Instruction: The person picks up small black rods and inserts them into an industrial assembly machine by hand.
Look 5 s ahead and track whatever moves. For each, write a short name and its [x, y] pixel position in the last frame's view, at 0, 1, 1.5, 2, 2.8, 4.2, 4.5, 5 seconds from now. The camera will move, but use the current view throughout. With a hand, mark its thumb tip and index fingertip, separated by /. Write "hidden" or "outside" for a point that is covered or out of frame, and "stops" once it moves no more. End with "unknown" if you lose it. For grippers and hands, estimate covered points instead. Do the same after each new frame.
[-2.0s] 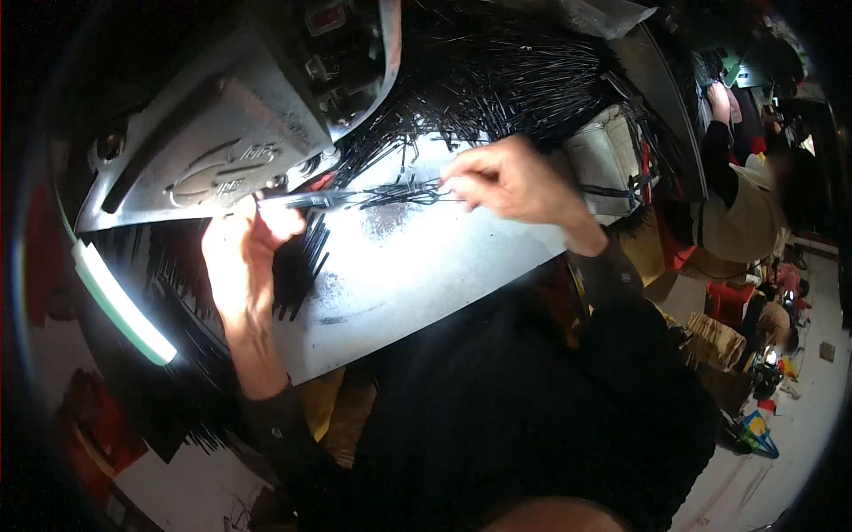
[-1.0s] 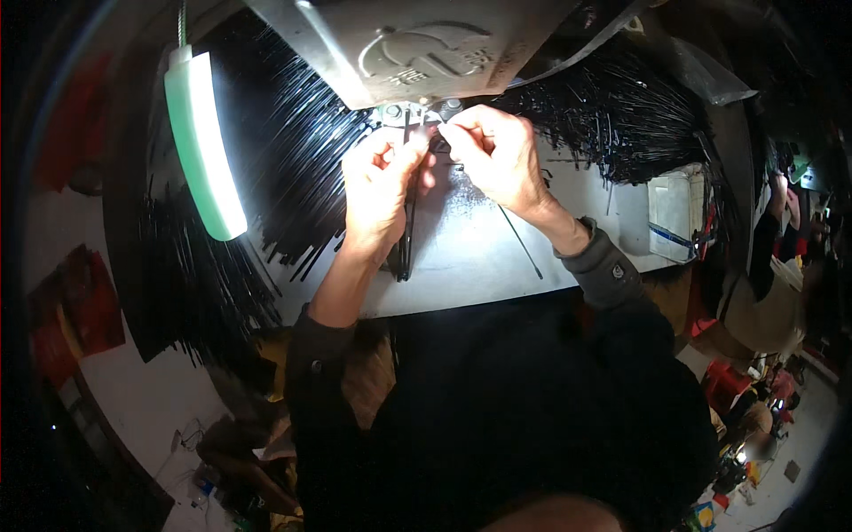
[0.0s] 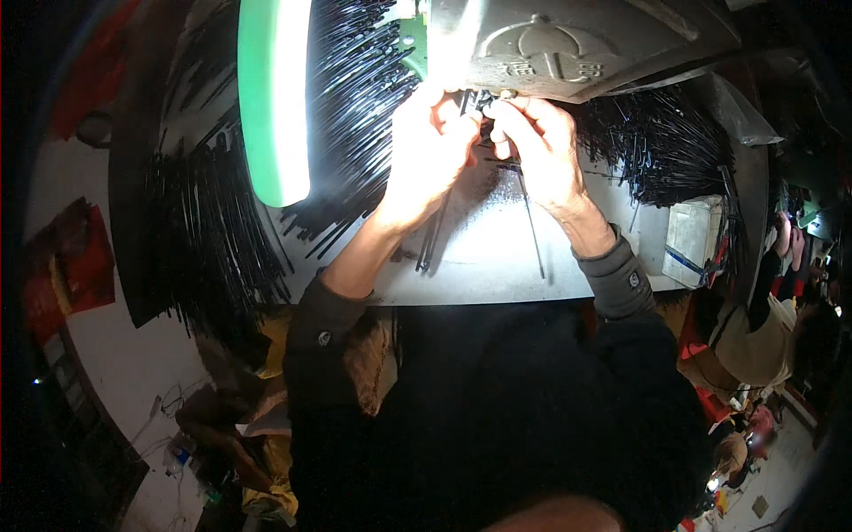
folding black rib assembly: [443, 193] [440, 196] [460, 186] [456, 198] hidden hidden hidden hidden
thin black rod: [524, 197] [506, 195] [496, 213] [488, 228] hidden hidden hidden hidden
left hand: [480, 119]/[472, 104] [480, 116]/[474, 105] [487, 100]/[471, 87] [481, 101]/[477, 98] [250, 172]/[241, 158] [427, 205]/[425, 201] [429, 222]/[423, 210] [432, 221]/[425, 212]
right hand: [499, 110]/[487, 113] [495, 118]/[486, 143] [480, 151]/[473, 183] [481, 171]/[465, 199] [526, 178]/[525, 158] [532, 194]/[525, 180] [538, 187]/[535, 174] [533, 194]/[525, 180]

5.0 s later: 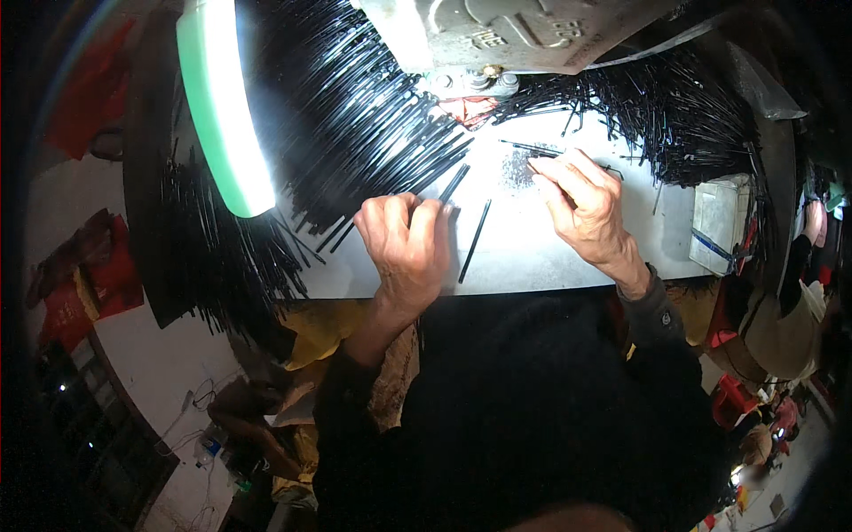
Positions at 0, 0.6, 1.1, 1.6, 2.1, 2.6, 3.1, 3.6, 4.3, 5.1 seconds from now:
folding black rib assembly: [446, 190] [465, 211] [446, 204] [472, 223] [467, 232] [444, 122] [463, 107] [468, 95] stops
thin hooked wire: hidden [528, 177] [526, 172] [526, 164] [528, 163] [477, 136] [491, 114] hidden hidden hidden
left hand: [444, 210]/[435, 201] [460, 222]/[456, 211] [434, 215]/[437, 207] [473, 240]/[469, 215] [450, 241]/[460, 220] [454, 126]/[454, 109] [458, 116]/[465, 108] [467, 105]/[470, 80] [467, 95]/[465, 88] [466, 97]/[466, 95]
right hand: [547, 177]/[537, 163] [541, 187]/[532, 173] [543, 185]/[535, 172] [538, 186]/[533, 169] [538, 178]/[533, 165] [490, 161]/[483, 149] [494, 134]/[488, 126] [497, 111]/[486, 107] [490, 100]/[480, 96] [490, 100]/[478, 96]

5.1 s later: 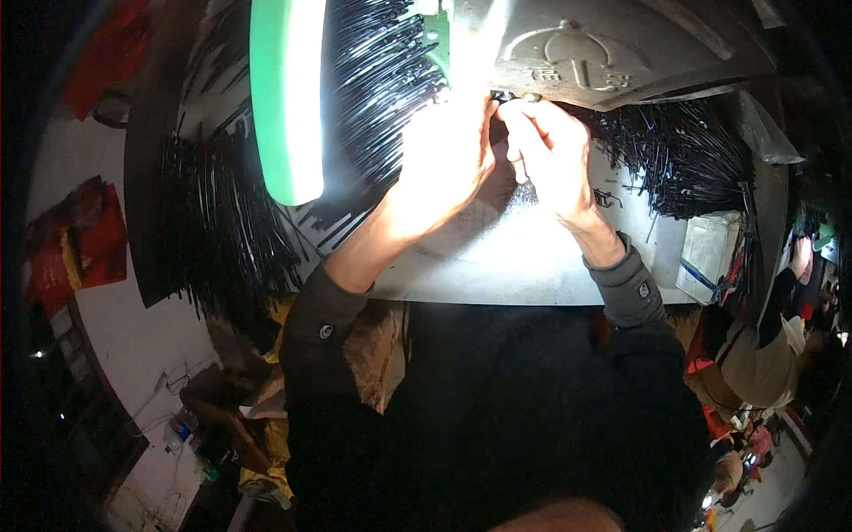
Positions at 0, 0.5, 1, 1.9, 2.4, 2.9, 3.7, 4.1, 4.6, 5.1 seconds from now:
thin hooked wire: hidden hidden hidden hidden hidden [525, 210] [507, 177] [508, 142] [509, 136] [517, 127]
short black rod: hidden hidden hidden [452, 243] [432, 221] [566, 229] [530, 180] [527, 156] [528, 153] [535, 148]
left hand: [489, 113]/[489, 111] [481, 119]/[488, 106] [413, 161]/[402, 137] [209, 326]/[206, 312] [188, 339]/[186, 324] [405, 128]/[402, 120] [410, 109]/[412, 99] [453, 127]/[465, 100] [455, 131]/[474, 100] [459, 123]/[480, 98]
right hand: [511, 119]/[500, 113] [511, 115]/[503, 114] [515, 127]/[501, 143] [453, 199]/[454, 213] [451, 216]/[441, 194] [558, 222]/[558, 212] [518, 199]/[526, 198] [502, 161]/[503, 153] [506, 157]/[501, 147] [513, 148]/[511, 144]

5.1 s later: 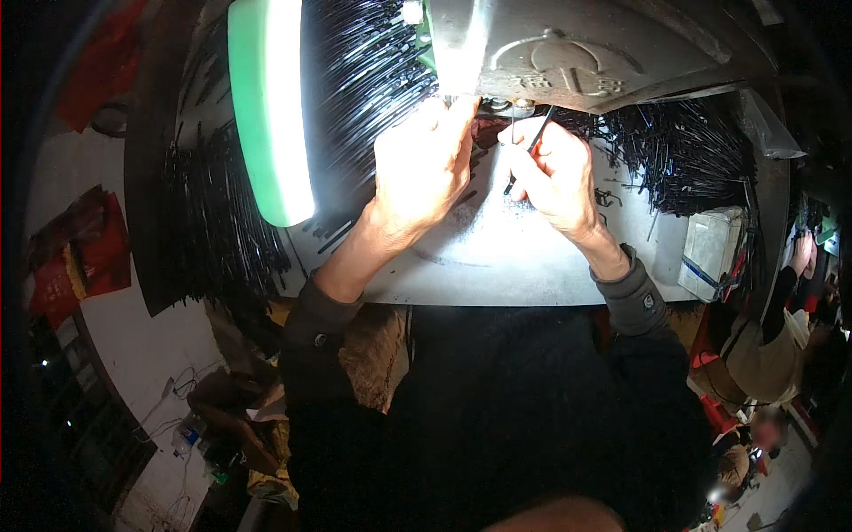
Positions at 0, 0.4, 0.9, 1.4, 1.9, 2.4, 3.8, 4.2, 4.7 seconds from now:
folding black rib assembly: [471, 115] [472, 117] [474, 120] [438, 164] [486, 111] [495, 97] [496, 115] [527, 237] [484, 208]
thin black rod: hidden hidden hidden hidden hidden hidden hidden [659, 207] [618, 209]
left hand: [454, 126]/[473, 101] [457, 124]/[478, 98] [460, 141]/[475, 103] [418, 181]/[432, 199] [404, 131]/[421, 131] [423, 90]/[440, 90] [413, 106]/[429, 104] [495, 181]/[495, 182] [489, 146]/[498, 140]
right hand: [509, 150]/[507, 146] [508, 146]/[505, 142] [517, 146]/[507, 146] [495, 152]/[473, 135] [589, 106]/[550, 108] [586, 108]/[551, 96] [590, 178]/[571, 172] [671, 176]/[672, 169] [546, 163]/[550, 160]

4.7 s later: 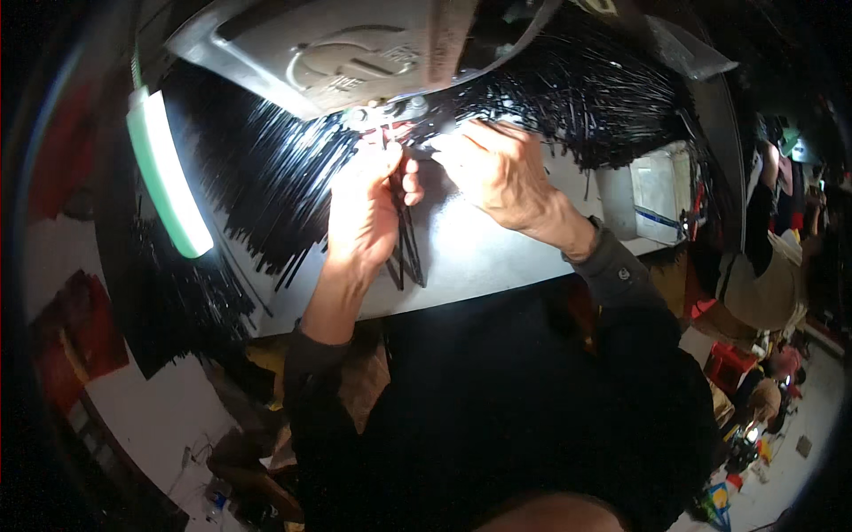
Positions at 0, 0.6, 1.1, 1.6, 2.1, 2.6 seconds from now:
folding black rib assembly: [401, 213] [381, 223] [381, 219] [368, 216] [391, 199] [390, 203]
thin black rod: [543, 179] [458, 205] [459, 199] [433, 213] [428, 206] [431, 217]
left hand: [389, 155]/[399, 147] [389, 144]/[380, 124] [391, 127]/[384, 114] [383, 131]/[377, 113] [391, 113]/[375, 100] [391, 102]/[385, 98]
right hand: [448, 154]/[452, 150] [403, 139]/[406, 140] [406, 120]/[397, 125] [402, 154]/[404, 189] [396, 159]/[404, 193] [397, 154]/[405, 196]

